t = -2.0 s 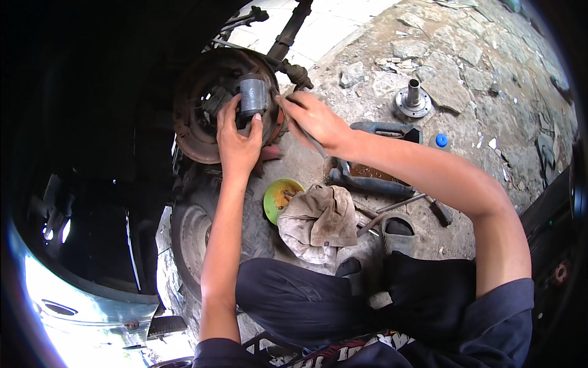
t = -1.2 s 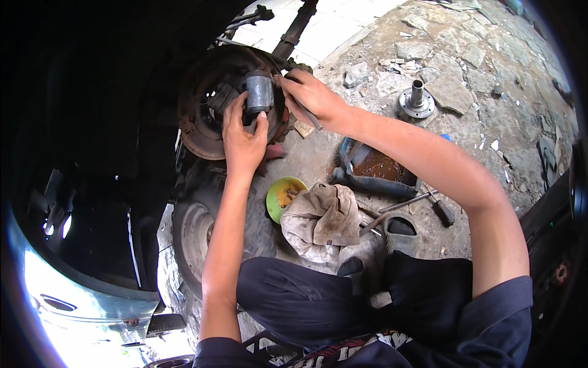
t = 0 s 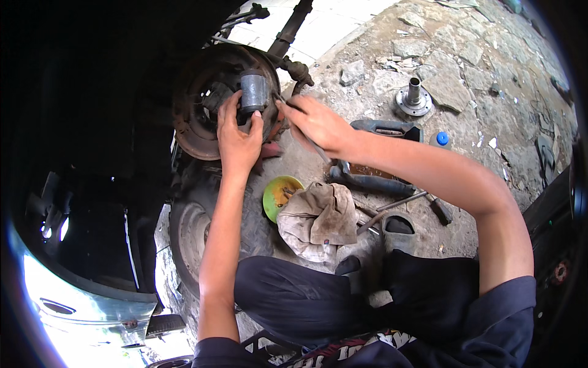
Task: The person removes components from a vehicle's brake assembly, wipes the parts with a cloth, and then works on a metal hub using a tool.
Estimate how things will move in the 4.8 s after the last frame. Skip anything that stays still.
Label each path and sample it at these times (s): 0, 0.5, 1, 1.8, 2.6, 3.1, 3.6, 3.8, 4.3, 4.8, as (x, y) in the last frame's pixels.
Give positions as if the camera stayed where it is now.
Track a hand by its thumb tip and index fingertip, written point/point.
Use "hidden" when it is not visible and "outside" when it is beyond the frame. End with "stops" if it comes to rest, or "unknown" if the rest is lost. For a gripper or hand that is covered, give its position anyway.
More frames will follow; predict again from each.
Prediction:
thin metal scraper tool: (302, 133) (310, 133) (306, 125) (297, 110) (297, 107) (300, 114) (299, 107) (301, 112) (298, 112) (295, 114)
right hand: (295, 123)/(278, 102) (298, 119)/(279, 100) (294, 112)/(278, 94) (291, 102)/(273, 85) (289, 100)/(273, 80) (291, 104)/(273, 84) (289, 96)/(273, 78) (291, 104)/(274, 85) stops

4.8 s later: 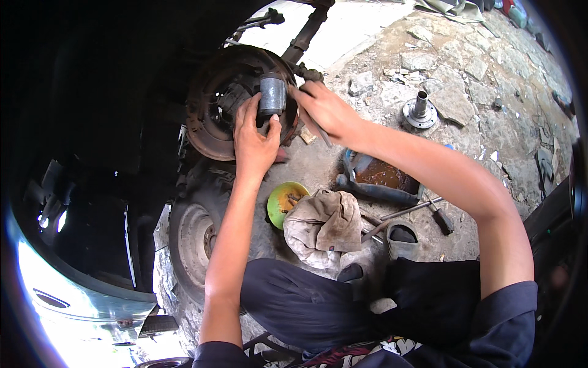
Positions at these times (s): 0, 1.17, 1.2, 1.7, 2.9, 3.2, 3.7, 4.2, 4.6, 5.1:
thin metal scraper tool: (311, 121) (322, 135) (319, 130) (319, 117) (316, 141) (307, 122) (307, 118) (308, 113) (305, 112) (307, 104)
right hand: (307, 113)/(295, 89) (313, 118)/(300, 98) (312, 113)/(299, 92) (311, 108)/(298, 87) (309, 119)/(300, 102) (302, 106)/(295, 90) (304, 103)/(295, 86) (305, 100)/(295, 84) (303, 99)/(292, 84) (302, 94)/(290, 77)

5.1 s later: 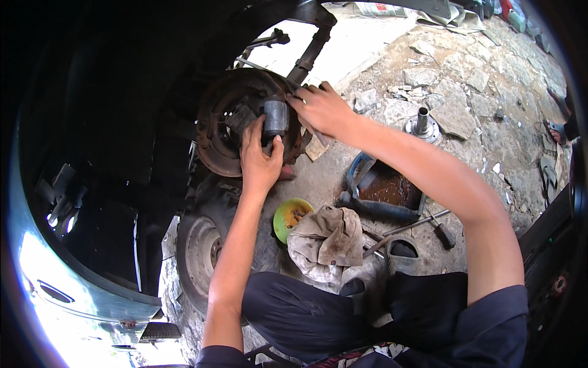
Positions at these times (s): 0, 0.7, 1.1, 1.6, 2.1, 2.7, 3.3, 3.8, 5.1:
thin metal scraper tool: (309, 125) (317, 129) (312, 113) (309, 123) (310, 122) (317, 141) (326, 157) (340, 117) (276, 58)
left hand: (277, 138)/(263, 116) (279, 138)/(265, 116) (279, 136)/(266, 115) (278, 136)/(264, 115) (278, 137)/(264, 116) (277, 138)/(263, 117) (276, 139)/(262, 118) (273, 139)/(262, 120) (217, 149)/(205, 147)
right hand: (304, 115)/(293, 99) (308, 120)/(295, 104) (303, 107)/(290, 92) (304, 109)/(294, 97) (306, 111)/(293, 94) (312, 124)/(298, 107) (318, 136)/(302, 120) (314, 101)/(308, 87) (250, 65)/(275, 53)

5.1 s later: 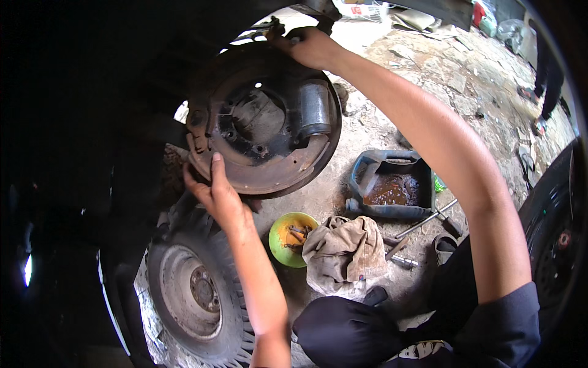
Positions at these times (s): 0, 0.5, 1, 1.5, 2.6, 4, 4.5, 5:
thin metal scraper tool: (294, 40) (291, 50) (302, 58) (307, 61) (391, 45) (371, 153) (356, 151) (354, 153)
round brake backing plate with cylinder: (263, 121) (260, 120) (252, 121) (253, 119) (249, 123) stops
left hand: (214, 155)/(190, 154) (216, 170)/(235, 168) (198, 158)/(208, 154) (193, 155)/(209, 151) stops
right hand: (265, 43)/(286, 37) (263, 51)/(275, 56) (275, 50)/(288, 58) (279, 50)/(288, 54) (368, 43)/(361, 39) (346, 126)/(347, 113) (337, 118)/(338, 108) (336, 116)/(337, 106)

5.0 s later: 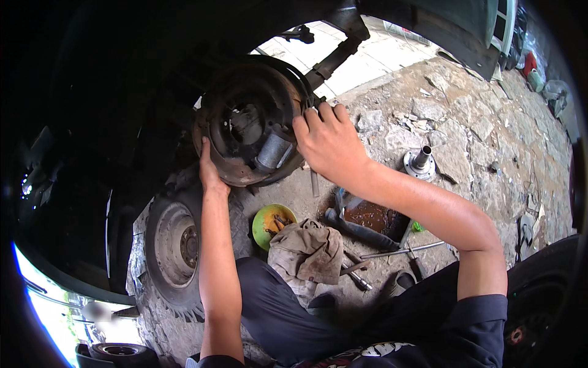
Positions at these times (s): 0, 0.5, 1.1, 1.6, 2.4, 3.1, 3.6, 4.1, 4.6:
thin metal scraper tool: (313, 175) (312, 180) (310, 200) (311, 206) (316, 190) (332, 166) (336, 202) (334, 191) (340, 179)
right hand: (307, 140)/(310, 132) (305, 146)/(309, 136) (307, 159)/(309, 149) (307, 164)/(309, 156) (313, 154)/(312, 140) (316, 136)/(314, 119) (320, 177)/(322, 162) (320, 175)/(320, 158) (326, 164)/(317, 155)

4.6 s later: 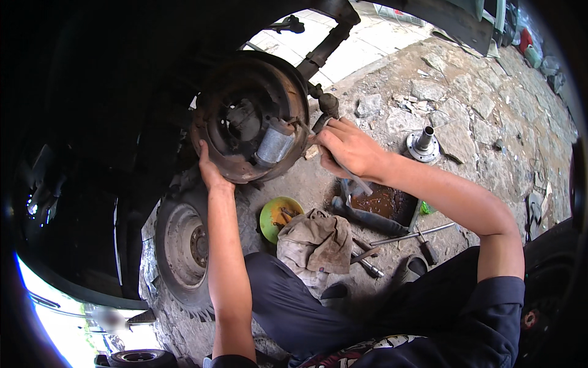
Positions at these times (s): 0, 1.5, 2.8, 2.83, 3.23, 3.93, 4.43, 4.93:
thin metal scraper tool: (342, 166) (341, 85) (331, 105) (330, 100) (327, 149) (323, 143) (320, 143) (339, 134)
right hand: (327, 152)/(317, 143) (327, 71)/(334, 89) (305, 95)/(307, 93) (303, 91)/(304, 88) (318, 133)/(312, 121) (311, 119)/(310, 106) (305, 116)/(308, 106) (313, 110)/(311, 100)

